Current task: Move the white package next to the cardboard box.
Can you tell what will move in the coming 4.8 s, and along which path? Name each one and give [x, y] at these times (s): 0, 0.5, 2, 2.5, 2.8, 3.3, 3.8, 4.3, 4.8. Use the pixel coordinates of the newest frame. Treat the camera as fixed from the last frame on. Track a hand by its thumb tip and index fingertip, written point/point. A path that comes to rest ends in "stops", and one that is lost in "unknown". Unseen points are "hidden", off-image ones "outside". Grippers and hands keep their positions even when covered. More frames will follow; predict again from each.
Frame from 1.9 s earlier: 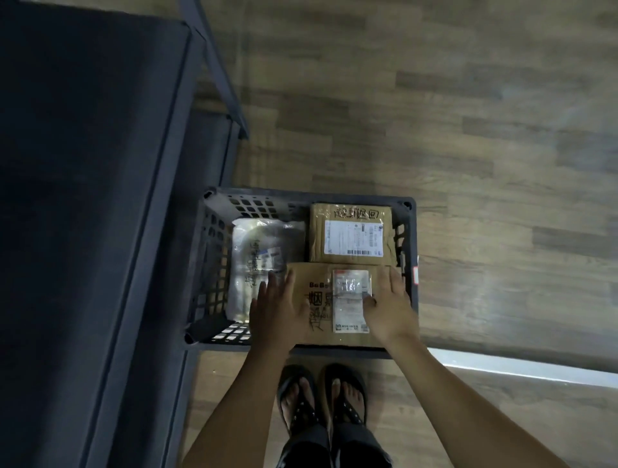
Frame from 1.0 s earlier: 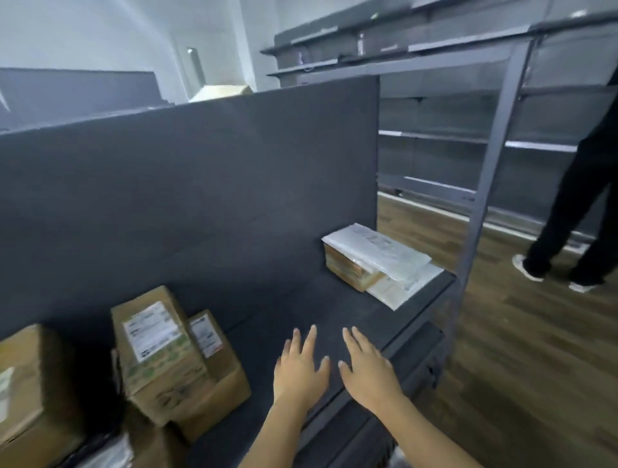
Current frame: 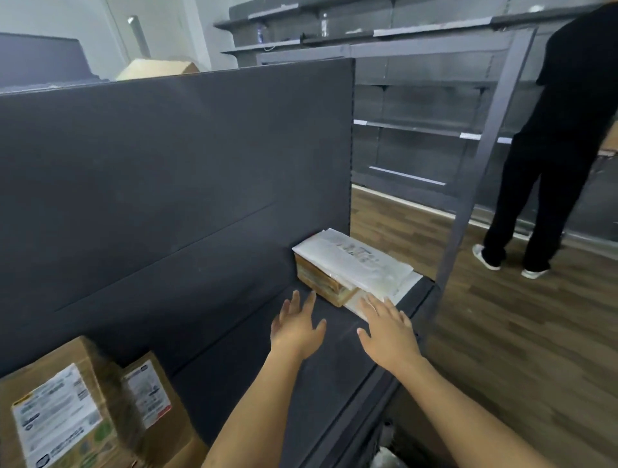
white bubble mailer with yellow-marked label: [353, 262] [353, 262] [251, 356] [164, 307] [157, 325] [175, 347] [183, 371] [196, 368] [213, 358]
left hand: [323, 316]/[311, 288] [314, 271]/[301, 250] [200, 343]/[174, 314] [208, 335]/[200, 316] [185, 354]/[193, 336] [201, 354]/[202, 326] [229, 395]/[209, 363] [257, 413]/[227, 386] [289, 435]/[249, 410]
right hand: [358, 324]/[359, 293] [381, 302]/[365, 265] [293, 377]/[293, 354] [192, 400]/[183, 344] [199, 456]/[190, 382] [270, 359]/[252, 323] [275, 384]/[264, 351] [267, 396]/[255, 376] [274, 391]/[273, 368]

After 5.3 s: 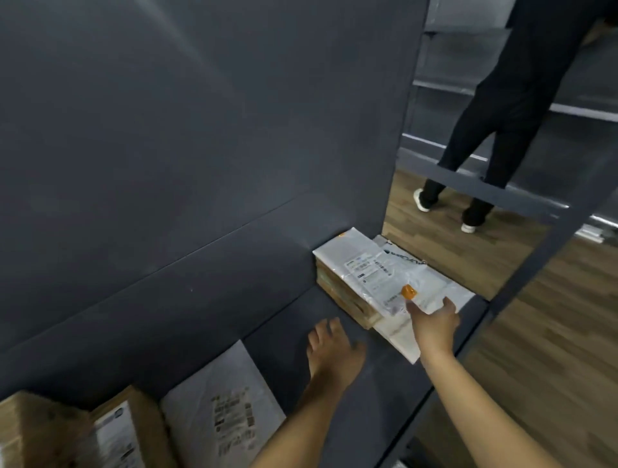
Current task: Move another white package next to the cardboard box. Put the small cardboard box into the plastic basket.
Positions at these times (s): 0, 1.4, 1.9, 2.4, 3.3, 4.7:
white mailer with orange patch: [365, 270] [275, 300] [274, 308] [231, 313] [219, 415] [216, 423]
left hand: [355, 336]/[334, 312] [247, 330]/[238, 291] [232, 358]/[236, 306] [221, 355]/[237, 326] [221, 447]/[187, 436] [322, 325]/[296, 315]
right hand: [406, 300]/[442, 299] [299, 351]/[301, 326] [291, 371]/[304, 346] [229, 423]/[229, 421] [258, 439]/[254, 422] [356, 340]/[361, 313]

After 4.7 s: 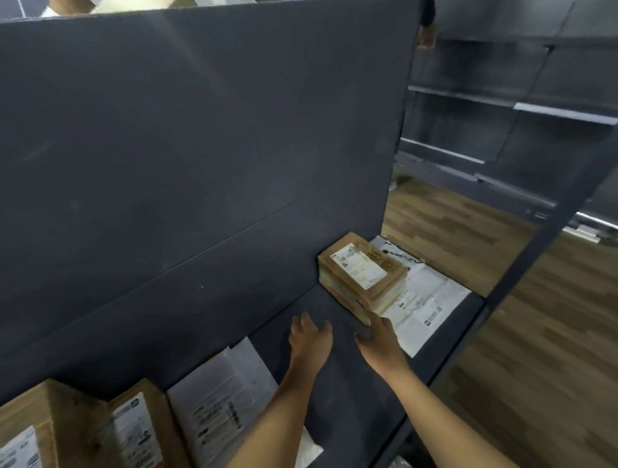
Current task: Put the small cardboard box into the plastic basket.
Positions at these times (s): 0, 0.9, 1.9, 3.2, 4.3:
small taped cardboard box: [362, 275] [364, 277] [311, 399] outside outside
left hand: [325, 319]/[301, 311] [375, 297]/[357, 288] [170, 372]/[227, 346] outside outside
right hand: [359, 333]/[363, 308] [389, 282]/[399, 281] [399, 420]/[390, 366] outside/[226, 417] outside

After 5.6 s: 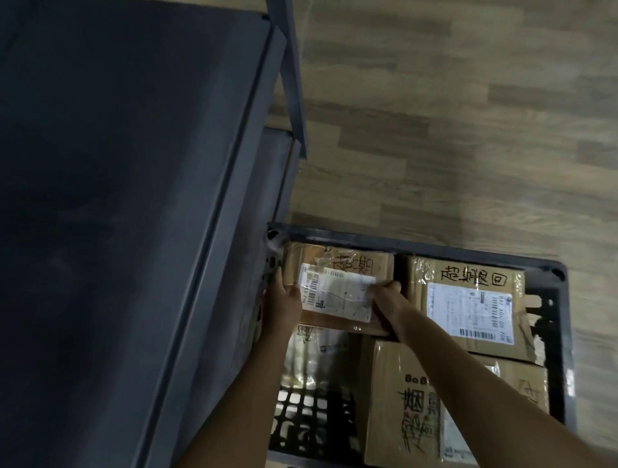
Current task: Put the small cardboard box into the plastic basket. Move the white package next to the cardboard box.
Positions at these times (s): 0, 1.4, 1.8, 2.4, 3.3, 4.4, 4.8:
small taped cardboard box: [338, 288] [324, 290] [332, 289] hidden hidden hidden hidden
right hand: [365, 292]/[379, 286] [353, 264]/[346, 277] [357, 284]/[367, 286] unknown

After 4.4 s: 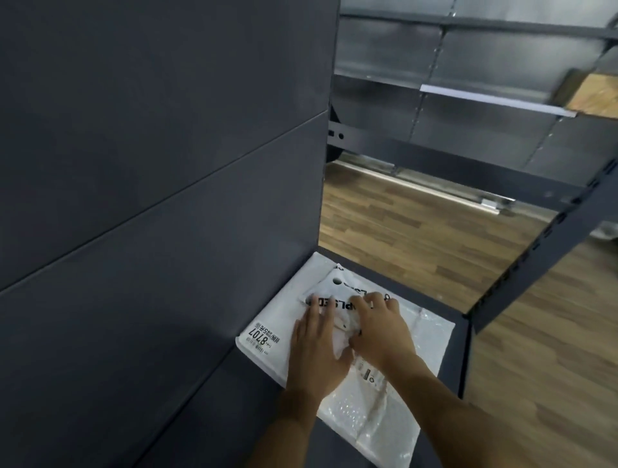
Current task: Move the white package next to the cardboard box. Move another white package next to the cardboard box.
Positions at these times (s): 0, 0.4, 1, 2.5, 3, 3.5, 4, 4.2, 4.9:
small white pouch with black lettering: [343, 297] [359, 316] outside hidden outside outside outside outside outside
large white bubble mailer marked 8707: [352, 362] [352, 362] [352, 362] [352, 362] [352, 362] [352, 362] [352, 362] [352, 362] [370, 416]
left hand: [351, 338]/[329, 290] [335, 335]/[295, 277] unknown
right hand: [353, 330]/[349, 292] [392, 322]/[384, 327] unknown

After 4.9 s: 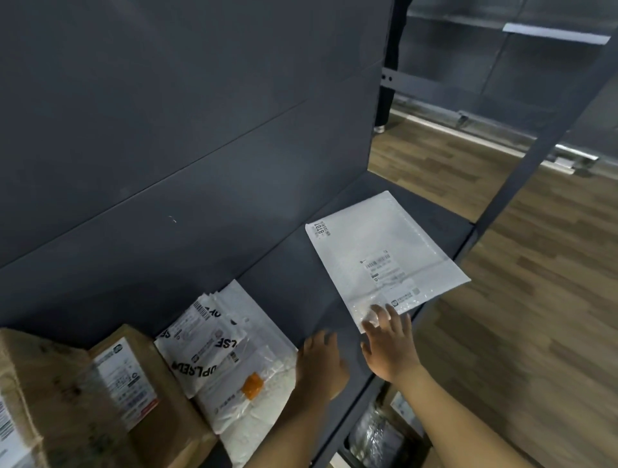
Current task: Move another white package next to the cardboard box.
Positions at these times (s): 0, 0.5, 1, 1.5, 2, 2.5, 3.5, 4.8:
large white bubble mailer marked 8707: [383, 259] [369, 291] [387, 307] [350, 249] [301, 227] [281, 224] [297, 278] [309, 306]
left hand: [337, 355]/[332, 325] [336, 354]/[320, 341] [344, 355]/[327, 344] [298, 327]/[290, 309] [236, 350]/[218, 335] [217, 394]/[170, 364] [241, 396]/[213, 361] [318, 369]/[282, 338]
right hand: [365, 363]/[369, 339] [349, 376]/[338, 359] [425, 337]/[464, 331] [406, 295]/[419, 282] [378, 278]/[387, 256] [358, 273]/[364, 244] [406, 297]/[397, 257] [353, 281]/[347, 264]

